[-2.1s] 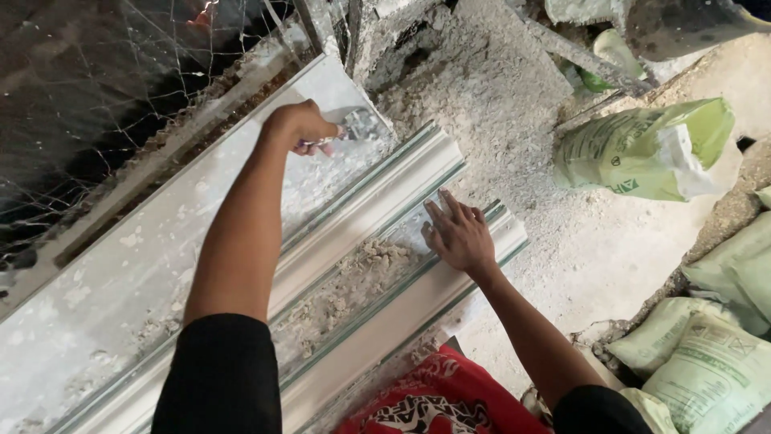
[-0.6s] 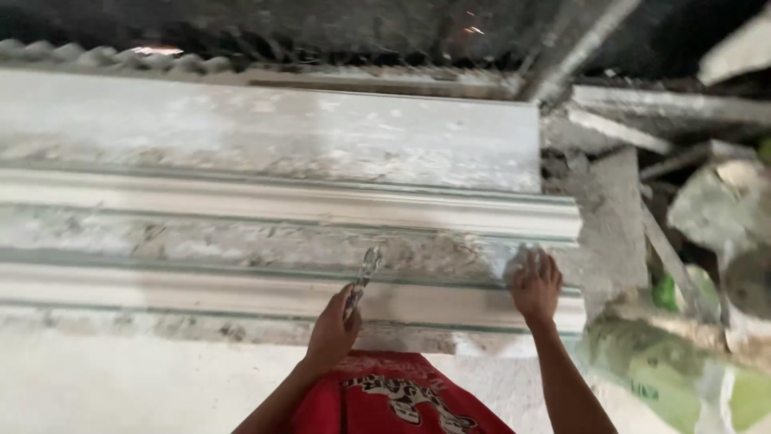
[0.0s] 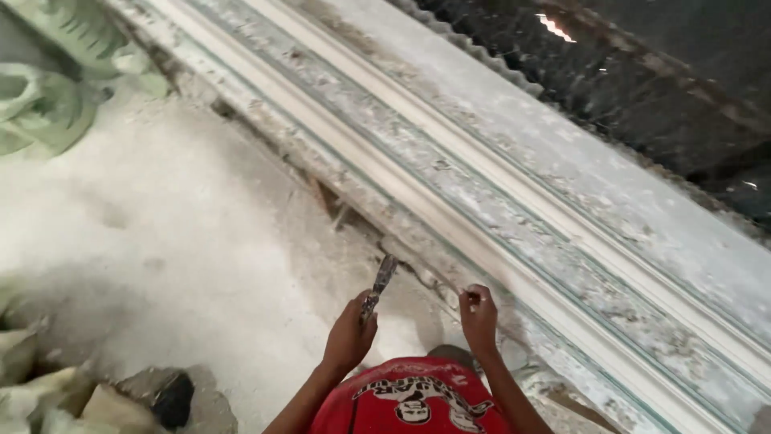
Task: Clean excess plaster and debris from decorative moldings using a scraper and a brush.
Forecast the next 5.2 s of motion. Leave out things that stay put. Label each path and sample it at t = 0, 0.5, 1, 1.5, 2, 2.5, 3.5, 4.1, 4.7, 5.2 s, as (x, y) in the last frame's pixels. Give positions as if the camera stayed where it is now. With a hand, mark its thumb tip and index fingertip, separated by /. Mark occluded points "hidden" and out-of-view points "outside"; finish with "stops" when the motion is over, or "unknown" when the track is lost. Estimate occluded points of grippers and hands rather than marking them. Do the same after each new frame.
plaster-stained metal scraper: (377, 288) (269, 287) (122, 112) outside outside outside outside stops
left hand: (373, 320)/(370, 293) (289, 319)/(284, 301) (151, 153)/(150, 148) (115, 37)/(120, 37) outside outside outside outside outside outside
right hand: (461, 295)/(466, 290) (335, 268)/(338, 270) (210, 106)/(211, 110) (187, 34)/(193, 44) outside outside outside outside outside outside

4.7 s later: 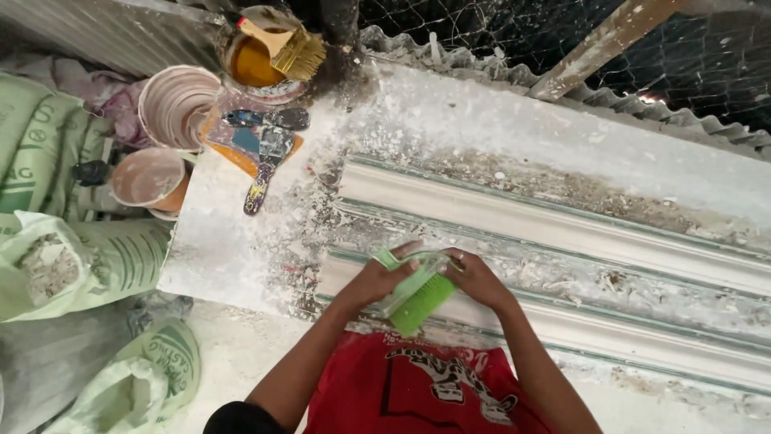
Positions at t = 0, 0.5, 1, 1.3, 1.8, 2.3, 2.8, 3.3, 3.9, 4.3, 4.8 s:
green bristle brush: (416, 293) (383, 223) (306, 226) (478, 256) (446, 174) (500, 183) (484, 196) (435, 185) (362, 203) (592, 312) (545, 269)
left hand: (417, 264)/(422, 242) (406, 255)/(394, 202) (310, 220)/(270, 200) (476, 247)/(469, 212) (447, 153)/(426, 133) (516, 175)/(499, 140) (513, 190)/(471, 179) (452, 178)/(451, 187) (370, 212)/(349, 208) (605, 303)/(584, 272) (587, 272)/(544, 246)
right hand: (443, 272)/(438, 260) (503, 270)/(512, 254) (527, 284)/(537, 264) (528, 285)/(537, 266) (526, 286)/(532, 266) (523, 288)/(528, 270) (627, 274)/(646, 258) (646, 236)/(656, 216) (670, 236)/(673, 217) (667, 240)/(663, 223) (613, 305)/(616, 282)

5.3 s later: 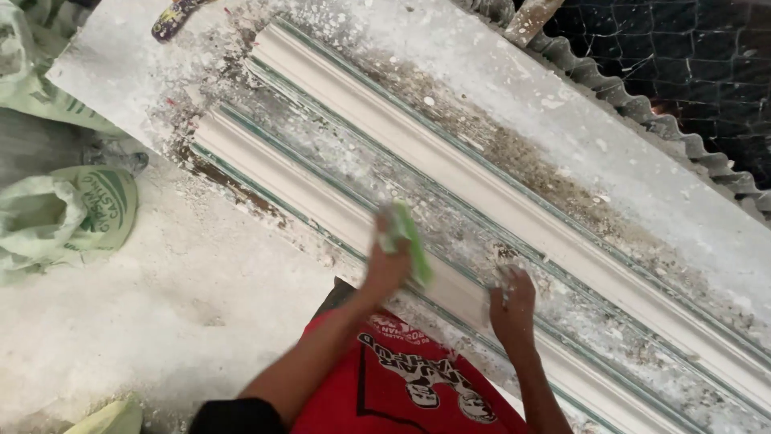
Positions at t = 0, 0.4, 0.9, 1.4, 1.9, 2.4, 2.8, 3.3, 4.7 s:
green bristle brush: (406, 245) (300, 208) (140, 144) (290, 251) (389, 350) (359, 273) (487, 337) (563, 432) (510, 261)
left hand: (411, 239)/(396, 207) (294, 210)/(272, 184) (117, 143)/(86, 116) (280, 245)/(273, 214) (395, 333)/(410, 304) (353, 274)/(340, 248) (478, 350)/(443, 319) (564, 424)/(556, 375) (509, 246)/(493, 206)
right hand: (495, 285)/(505, 266) (489, 282)/(501, 262) (451, 315)/(464, 293) (465, 342)/(448, 327) (478, 362)/(463, 348) (526, 407)/(507, 389) (616, 430)/(599, 423) (603, 410)/(560, 392) (591, 337)/(600, 320)

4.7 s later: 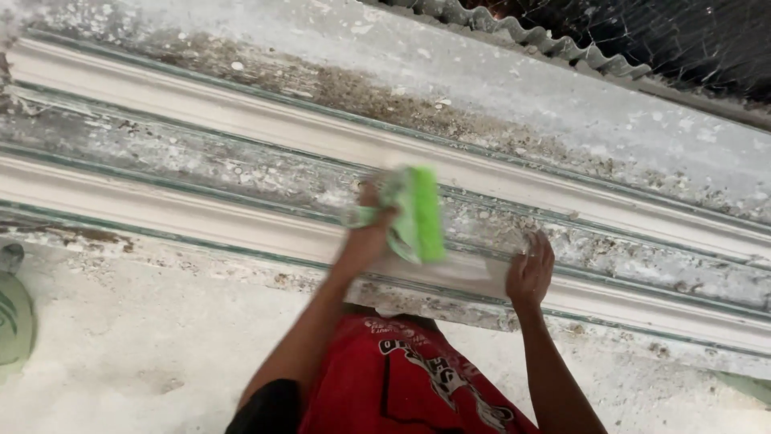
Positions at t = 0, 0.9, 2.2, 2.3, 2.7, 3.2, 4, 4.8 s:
green bristle brush: (411, 215) (265, 164) (298, 71) (395, 111) (568, 124) (637, 205) (535, 196) (463, 246)
left hand: (401, 201)/(376, 169) (248, 163)/(207, 162) (281, 51)/(251, 22) (399, 86)/(351, 78) (561, 114)/(525, 78) (649, 181)/(603, 165) (530, 195)/(496, 166) (452, 248)/(458, 262)
right hand: (524, 253)/(527, 233) (514, 248)/(529, 230) (631, 291)/(632, 280) (641, 270)/(636, 256) (653, 186)/(662, 169) (644, 206)/(648, 187) (661, 262)/(676, 247) (632, 315)/(645, 298)

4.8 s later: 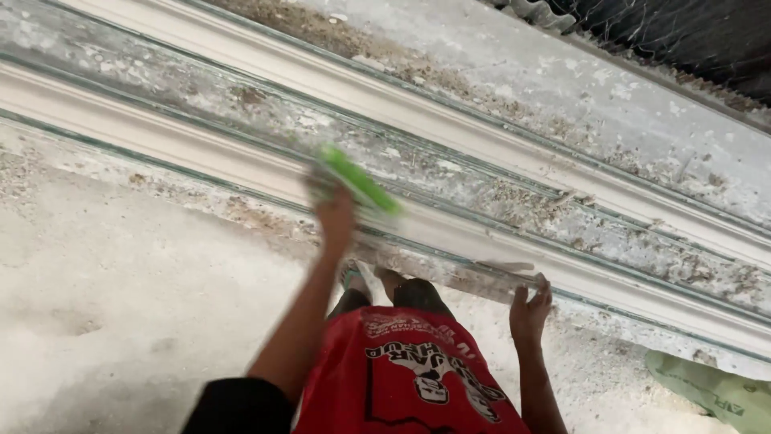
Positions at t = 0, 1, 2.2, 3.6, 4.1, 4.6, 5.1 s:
green bristle brush: (353, 188) (480, 319) (682, 405) (612, 288) (453, 214) (302, 145) (521, 214)
left hand: (339, 187)/(347, 205) (468, 323)/(475, 283) (670, 405)/(672, 375) (604, 263)/(592, 244) (463, 199)/(452, 200) (279, 130)/(275, 113) (512, 199)/(493, 164)
right hand: (522, 284)/(540, 271) (533, 307)/(504, 309) (652, 353)/(631, 349) (646, 250)/(643, 242) (609, 249)/(621, 237) (613, 250)/(619, 239) (602, 254)/(614, 242)

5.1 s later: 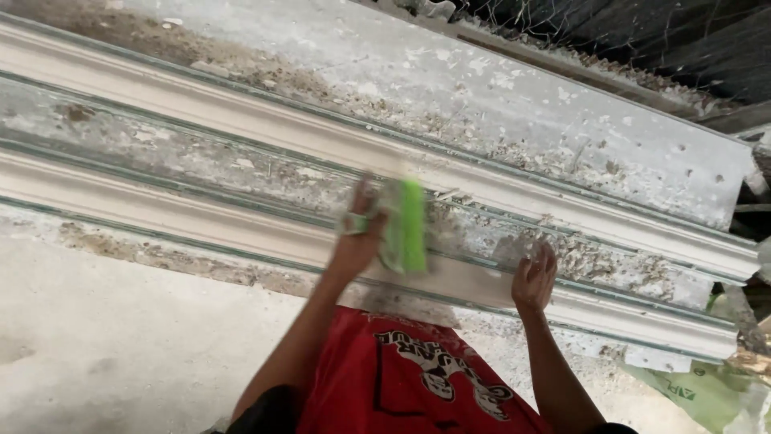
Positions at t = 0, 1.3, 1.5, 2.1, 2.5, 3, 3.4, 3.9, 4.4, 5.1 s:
green bristle brush: (401, 225) (397, 115) (224, 46) (273, 8) (574, 134) (485, 193) (420, 169) (571, 154) (692, 205) (720, 187)
left hand: (388, 208)/(366, 167) (384, 107)/(358, 84) (215, 52)/(189, 44) (266, 11)/outside (577, 132)/(583, 97) (479, 181)/(472, 168) (411, 169)/(398, 158) (581, 135)/(549, 124) (689, 226)/(684, 207) (749, 197)/outside
right hand: (528, 257)/(539, 245) (514, 258)/(527, 244) (516, 257)/(530, 243) (509, 257)/(524, 243) (509, 264)/(521, 248) (568, 274)/(603, 260) (668, 244)/(681, 228) (662, 235)/(675, 216) (654, 232)/(669, 213) (691, 237)/(715, 215)

